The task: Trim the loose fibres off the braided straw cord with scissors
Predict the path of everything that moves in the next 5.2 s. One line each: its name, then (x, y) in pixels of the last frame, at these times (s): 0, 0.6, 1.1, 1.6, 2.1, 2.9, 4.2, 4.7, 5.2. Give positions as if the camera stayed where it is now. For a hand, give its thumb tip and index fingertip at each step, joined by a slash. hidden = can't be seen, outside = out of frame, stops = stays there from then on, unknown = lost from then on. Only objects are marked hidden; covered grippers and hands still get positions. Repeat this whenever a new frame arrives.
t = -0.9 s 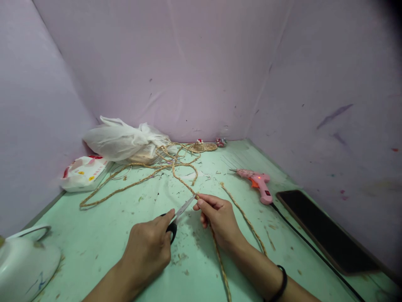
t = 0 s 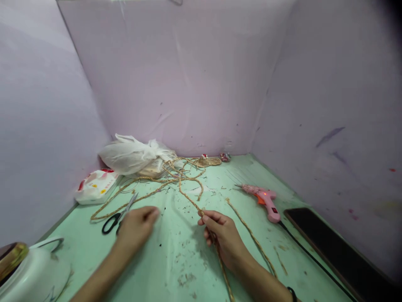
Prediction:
black-handled scissors: (121, 216) (121, 216) (121, 216) (121, 216) (125, 228) (124, 211) (189, 217) (180, 209) (193, 220)
long braided straw cord: (199, 210) (190, 218) (192, 220) (189, 220) (204, 210) (206, 207) (212, 206) (205, 210) (199, 217)
left hand: (161, 212)/(161, 218) (178, 185)/(171, 189) (187, 199)/(191, 205) (182, 193)/(174, 199) (154, 203)/(148, 207) (118, 221)/(119, 217) (181, 228)/(188, 210) (192, 210)/(183, 200) (207, 234)/(197, 216)
right hand: (201, 217)/(199, 216) (193, 241)/(191, 245) (197, 229)/(193, 230) (195, 247)/(186, 238) (204, 213)/(199, 212) (206, 214)/(202, 207) (212, 210)/(210, 202) (206, 215)/(203, 207) (203, 214)/(195, 217)

